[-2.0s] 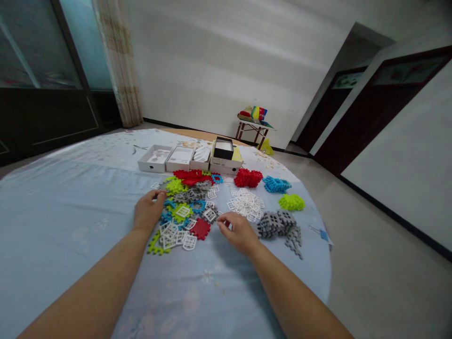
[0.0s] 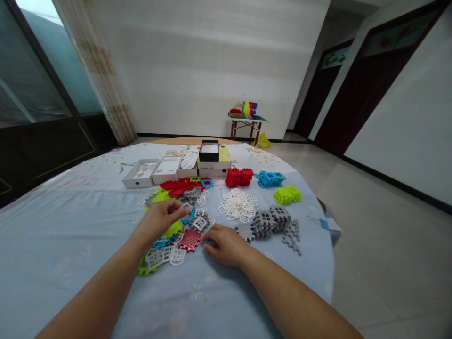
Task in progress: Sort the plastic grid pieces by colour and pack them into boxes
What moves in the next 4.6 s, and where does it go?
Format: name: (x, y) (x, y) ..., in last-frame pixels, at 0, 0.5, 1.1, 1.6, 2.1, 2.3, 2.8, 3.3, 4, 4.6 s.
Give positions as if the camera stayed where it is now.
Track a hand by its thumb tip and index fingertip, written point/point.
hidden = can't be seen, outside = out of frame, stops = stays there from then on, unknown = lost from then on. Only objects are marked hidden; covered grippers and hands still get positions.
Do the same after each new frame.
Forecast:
white lattice piece: (186, 208) (213, 190) hidden hidden hidden hidden hidden hidden hidden hidden
lime green solid tile: (174, 228) (174, 228) (174, 227) (189, 227) (210, 221) (229, 202) (295, 185) hidden hidden hidden
left hand: (190, 211)/(182, 217) (218, 193)/(212, 192) (168, 224)/(167, 224) (183, 220)/(183, 222) (203, 220)/(201, 218) (197, 215)/(195, 211) (185, 210)/(184, 209) (161, 200)/(159, 201) (153, 223)/(150, 220) (152, 232)/(150, 223)
right hand: (206, 248)/(201, 243) (206, 249)/(200, 243) (207, 247)/(200, 244) (202, 237)/(201, 229) (217, 219)/(205, 223) (233, 211)/(229, 195) (290, 185)/(295, 185) (290, 179)/(294, 177) (197, 243)/(193, 239) (200, 254)/(194, 246)

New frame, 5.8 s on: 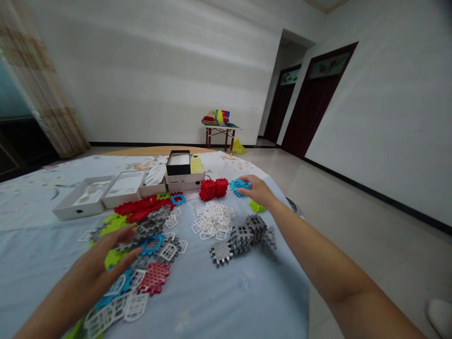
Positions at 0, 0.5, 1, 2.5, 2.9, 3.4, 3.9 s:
blue open frame tile: (240, 186) (255, 180) hidden hidden hidden hidden hidden
red solid tile: (154, 278) (154, 278) (154, 278) (155, 280) (154, 286) (156, 291) (164, 257)
right hand: (238, 191)/(238, 180) (257, 183)/(254, 176) (261, 175)/(258, 170) (159, 299)/(155, 268) (158, 304)/(154, 282) (161, 314)/(161, 281) (171, 276)/(168, 247)

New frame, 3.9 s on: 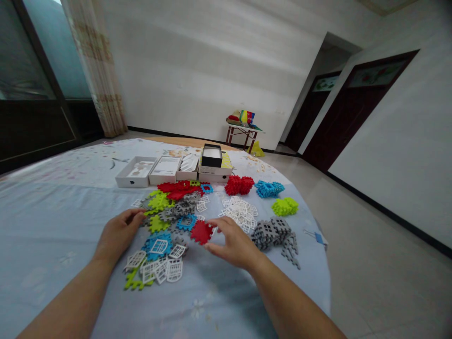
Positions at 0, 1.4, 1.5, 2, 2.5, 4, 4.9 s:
white lattice piece: (177, 251) (177, 251) (177, 251) (182, 250) (237, 214) hidden hidden
white lattice piece: (158, 247) (158, 247) (158, 247) (158, 247) (158, 247) (159, 244) (226, 204)
left hand: (146, 214)/(146, 213) (146, 215)/(149, 213) (146, 216)/(149, 213) (146, 215)/(148, 213) (147, 216)/(148, 213) (161, 252)/(164, 243) (232, 206)/(224, 208)
right hand: (208, 248)/(205, 224) (189, 259)/(186, 246) (182, 271)/(178, 251) (188, 255)/(182, 253) (234, 212)/(229, 206) (211, 260)/(206, 259) (212, 261)/(206, 259)

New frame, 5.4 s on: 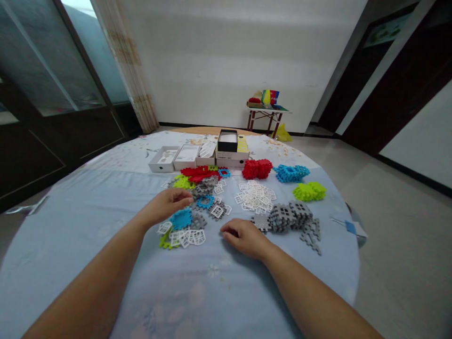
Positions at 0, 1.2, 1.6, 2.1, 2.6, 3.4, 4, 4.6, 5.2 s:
white lattice piece: (165, 227) (176, 207) (190, 203) (190, 203) hidden hidden hidden hidden hidden
white lattice piece: (227, 210) (227, 210) (227, 210) (227, 210) (227, 210) (225, 208) (224, 202) (238, 177) hidden
left hand: (193, 201)/(193, 202) (180, 205)/(181, 201) (193, 195)/(194, 192) (187, 202)/(187, 201) (232, 189)/(226, 192) (227, 213)/(227, 207) (229, 202)/(225, 202) (239, 174)/(236, 175) (220, 191)/(223, 188)

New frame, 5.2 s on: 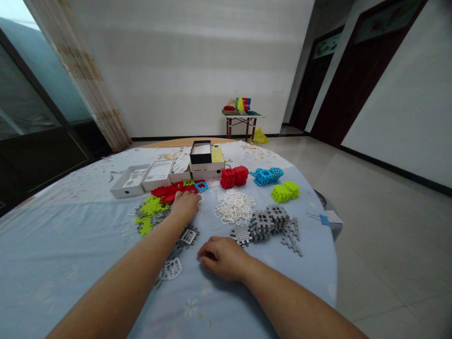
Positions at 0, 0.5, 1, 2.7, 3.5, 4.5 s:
white lattice piece: (196, 202) (195, 204) (217, 193) hidden hidden hidden
left hand: (198, 208)/(201, 204) (199, 201)/(193, 205) (219, 190)/(215, 191) unknown

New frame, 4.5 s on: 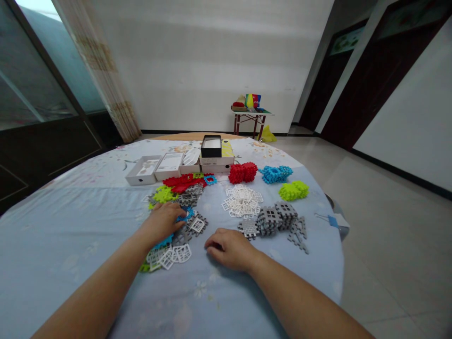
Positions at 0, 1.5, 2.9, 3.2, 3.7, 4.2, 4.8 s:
blue open frame tile: (186, 215) (189, 220) (284, 171) (284, 170) hidden hidden hidden
blue solid tile: (163, 242) (163, 242) (163, 242) (163, 242) (163, 242) (163, 242) (185, 221)
left hand: (184, 223)/(188, 219) (155, 203)/(155, 204) (150, 204)/(151, 205) (153, 201)/(153, 204) (155, 203)/(155, 204) (152, 203)/(155, 206) (152, 204)/(156, 206)
right hand: (210, 251)/(206, 249) (187, 230)/(191, 215) (289, 169)/(291, 167) (284, 169)/(286, 168) (280, 159)/(279, 155) (177, 235)/(172, 223) (188, 213)/(184, 213)

